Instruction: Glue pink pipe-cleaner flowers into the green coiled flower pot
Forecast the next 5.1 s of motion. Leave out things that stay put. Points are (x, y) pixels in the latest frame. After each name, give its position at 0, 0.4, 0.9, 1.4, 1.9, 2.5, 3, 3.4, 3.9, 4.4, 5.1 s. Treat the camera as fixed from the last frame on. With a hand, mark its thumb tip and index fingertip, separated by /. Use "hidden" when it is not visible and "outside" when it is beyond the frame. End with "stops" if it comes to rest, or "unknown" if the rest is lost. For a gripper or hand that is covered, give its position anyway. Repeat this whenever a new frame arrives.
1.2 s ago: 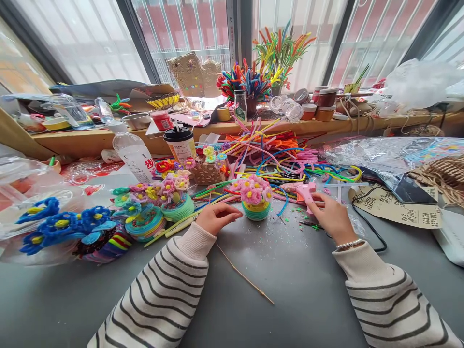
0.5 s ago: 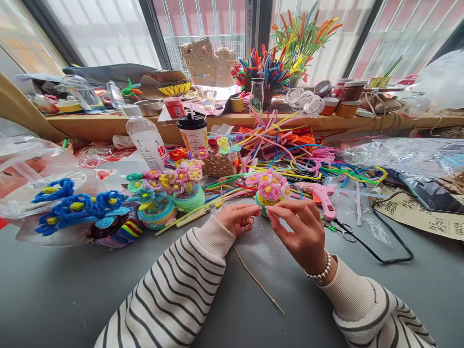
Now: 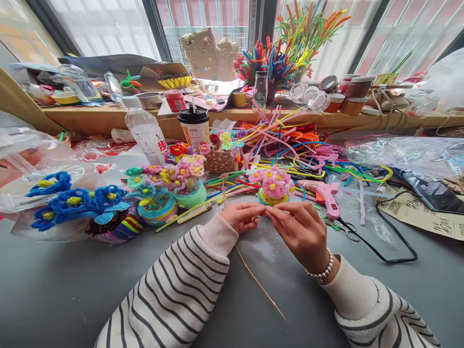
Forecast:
left hand: (266, 210)/(266, 208) (265, 210)/(266, 208) (265, 206)/(266, 206) (276, 215)/(261, 182) (284, 212)/(258, 176) stops
right hand: (275, 215)/(269, 208) (276, 215)/(269, 207) (279, 214)/(272, 206) (295, 208)/(292, 203) (293, 206)/(289, 201) (292, 205)/(288, 199) (290, 206)/(286, 200) (290, 207)/(285, 199) (294, 208)/(290, 203) stops

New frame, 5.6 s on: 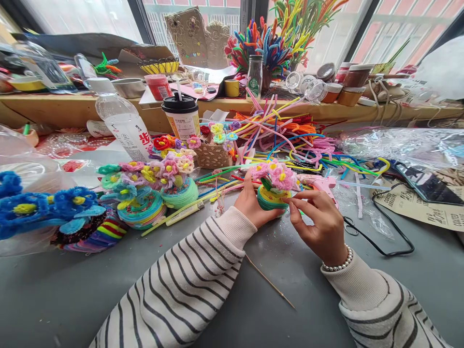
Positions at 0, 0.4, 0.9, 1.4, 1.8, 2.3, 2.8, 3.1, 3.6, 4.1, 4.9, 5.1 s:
green coiled pot with pink pipe-cleaner flowers: (273, 188) (273, 187) (275, 182) (280, 173) (279, 171) (252, 161) (237, 150) (242, 150) (254, 158) (252, 168) stops
left hand: (283, 212)/(254, 169) (283, 211)/(251, 169) (283, 210)/(258, 165) (274, 198)/(252, 162) (277, 204)/(255, 163) (258, 189)/(239, 154) (234, 173)/(226, 148) (242, 178)/(230, 148) (252, 189)/(243, 152) (244, 188)/(242, 156) (248, 186)/(231, 157) (248, 186)/(232, 159)
right hand: (292, 207)/(286, 203) (303, 204)/(294, 199) (315, 187)/(300, 179) (293, 204)/(288, 185) (282, 201)/(293, 185) (272, 210)/(272, 201) (255, 212)/(253, 216) (257, 210)/(256, 217) (308, 144)/(306, 148) (280, 143)/(275, 152) (272, 154)/(270, 154) (275, 149)/(271, 154)

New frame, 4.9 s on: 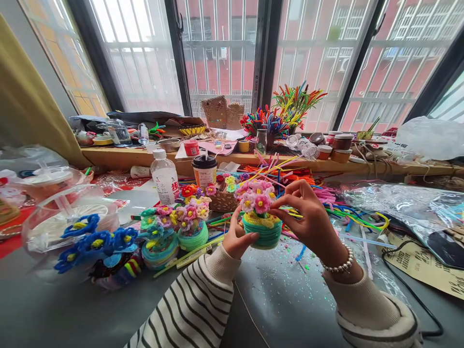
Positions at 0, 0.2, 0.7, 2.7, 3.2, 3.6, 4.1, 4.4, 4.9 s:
right hand: (272, 210)/(272, 210) (274, 208)/(273, 209) (273, 209)/(275, 210) (300, 236)/(292, 237) (296, 233)/(292, 235) (295, 235)/(291, 236) (291, 230)/(289, 233) (289, 217)/(285, 216) (288, 211)/(286, 208)

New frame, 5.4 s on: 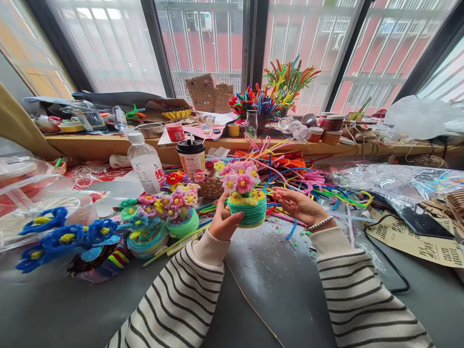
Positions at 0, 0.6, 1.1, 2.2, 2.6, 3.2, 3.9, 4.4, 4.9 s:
right hand: (280, 195)/(275, 188) (280, 183)/(279, 183) (264, 195)/(260, 195) (261, 195)/(262, 198) (263, 193)/(260, 197) (277, 201)/(274, 201) (277, 216)/(272, 220) (270, 199)/(267, 199) (271, 194)/(270, 193)

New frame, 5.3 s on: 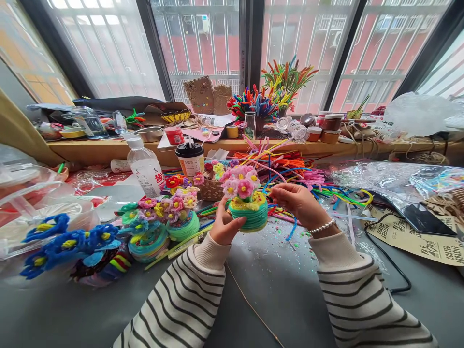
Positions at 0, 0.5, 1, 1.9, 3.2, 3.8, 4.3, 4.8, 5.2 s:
green coiled pot with pink pipe-cleaner flowers: (246, 200) (248, 202) (248, 202) (249, 202) (249, 202) (249, 207) (249, 212) stops
left hand: (242, 219)/(231, 192) (246, 222)/(232, 192) (247, 223)/(231, 191) (247, 222)/(231, 194) (245, 226)/(236, 191) (258, 228)/(226, 193) stops
right hand: (272, 190)/(271, 191) (260, 198)/(260, 196) (260, 198)/(259, 198) (260, 199)/(260, 198) (264, 196)/(265, 197) (256, 201)/(257, 200) (250, 203)/(247, 206) (250, 202)/(247, 205) (249, 201)/(244, 197)

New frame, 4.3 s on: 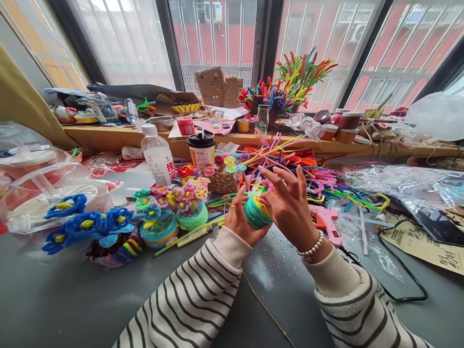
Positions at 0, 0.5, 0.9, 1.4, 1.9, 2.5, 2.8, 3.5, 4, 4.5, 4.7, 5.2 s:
green coiled pot with pink pipe-cleaner flowers: (260, 206) (260, 206) (261, 205) (250, 193) stops
left hand: (269, 225)/(244, 188) (269, 225)/(245, 188) (269, 225)/(244, 188) (260, 210)/(224, 186) (260, 211)/(226, 185) stops
right hand: (264, 197)/(259, 200) (263, 196)/(260, 199) (264, 195)/(258, 190) (306, 225)/(292, 221) (307, 228)/(293, 226) (312, 247)/(295, 237) (309, 248)/(292, 237) (315, 239)/(298, 230) (311, 246)/(290, 238) (309, 236)/(298, 230) (296, 239)/(293, 238) (293, 238)/(289, 241)

